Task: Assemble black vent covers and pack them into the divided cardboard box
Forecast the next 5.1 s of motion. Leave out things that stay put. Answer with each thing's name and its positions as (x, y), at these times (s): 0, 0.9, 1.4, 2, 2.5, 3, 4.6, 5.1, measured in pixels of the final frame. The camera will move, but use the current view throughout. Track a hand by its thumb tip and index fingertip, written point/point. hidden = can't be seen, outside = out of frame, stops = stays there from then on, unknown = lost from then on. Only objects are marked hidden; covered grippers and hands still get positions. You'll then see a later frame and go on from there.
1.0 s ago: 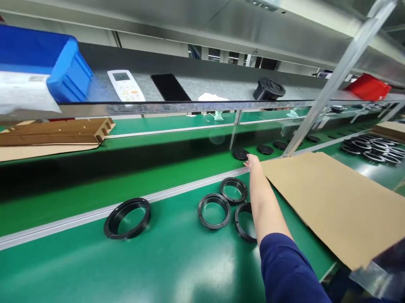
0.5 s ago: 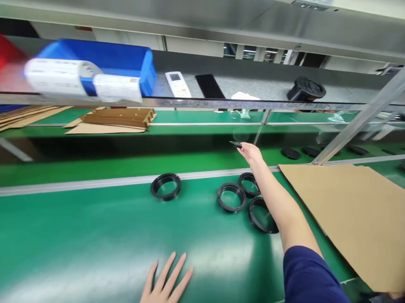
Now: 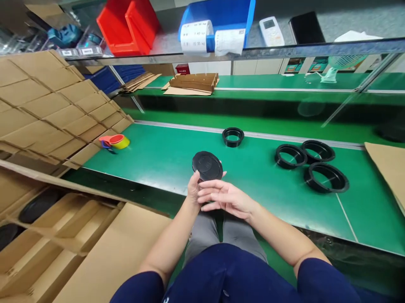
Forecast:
round black vent cover: (208, 166) (221, 187) (220, 176) (229, 136) (224, 151) (221, 171) hidden hidden
black flanged ring: (233, 136) (233, 136) (233, 136) (233, 136) (226, 158) (230, 177) hidden hidden
left hand: (201, 166)/(214, 159) (204, 172)/(225, 172) (210, 163)/(227, 167) (212, 165)/(217, 163) (211, 167)/(215, 166) (227, 193)/(205, 158) unknown
right hand: (212, 197)/(201, 188) (240, 176)/(225, 174) (217, 197)/(215, 166) (222, 145)/(229, 131) (222, 147)/(224, 137) (224, 169)/(229, 157) (183, 194)/(184, 191) unknown

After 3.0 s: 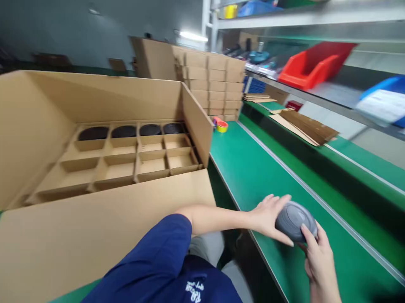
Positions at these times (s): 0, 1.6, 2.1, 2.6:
right hand: (301, 222)/(307, 216) (249, 202)/(249, 200) unknown

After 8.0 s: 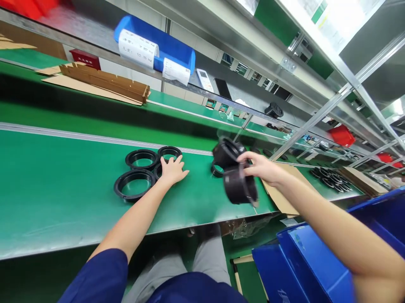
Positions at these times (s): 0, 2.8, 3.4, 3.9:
bunch of black flanged rings: (147, 170) hidden (143, 155) (143, 155)
bunch of black flanged rings: (235, 171) (194, 168) stops
left hand: (188, 170)/(183, 165) (217, 207)/(229, 203) (216, 206)/(219, 201) (216, 211)/(223, 210)
right hand: (239, 171)/(239, 162) (243, 192)/(242, 193) (242, 194)/(240, 194) (241, 194)/(238, 196)

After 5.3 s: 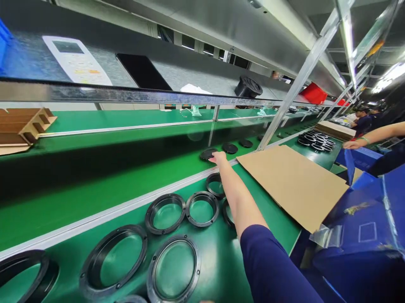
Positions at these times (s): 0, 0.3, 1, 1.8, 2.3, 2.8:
round black vent cover: (208, 155) (208, 159) outside outside outside outside
right hand: (211, 150)/(211, 152) (214, 164)/(219, 165) outside outside outside outside

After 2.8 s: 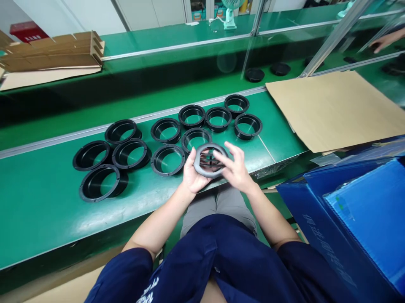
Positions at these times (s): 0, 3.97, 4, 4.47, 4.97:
round black vent cover: (254, 75) (254, 75) (254, 75) (236, 75) (215, 96)
right hand: (225, 168)/(215, 154) (248, 74)/(246, 79) (248, 75)/(246, 79) (242, 72)/(242, 75) (220, 107)/(228, 116)

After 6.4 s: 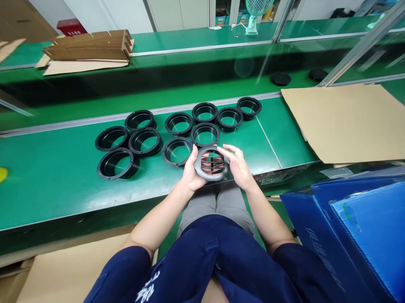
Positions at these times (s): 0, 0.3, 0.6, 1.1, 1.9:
black flanged ring: (249, 107) (249, 107) (249, 107) (249, 107) (256, 115)
round black vent cover: (211, 163) (217, 158) (244, 104) (249, 103) (259, 108)
left hand: (196, 145)/(217, 149) (206, 139)/(223, 143) (216, 132)/(235, 140) (220, 139)/(235, 147) (225, 142)/(234, 147)
right hand: (231, 161)/(216, 152) (212, 179)/(213, 149) (232, 114)/(247, 92) (241, 108)/(253, 96) (266, 97)/(269, 99)

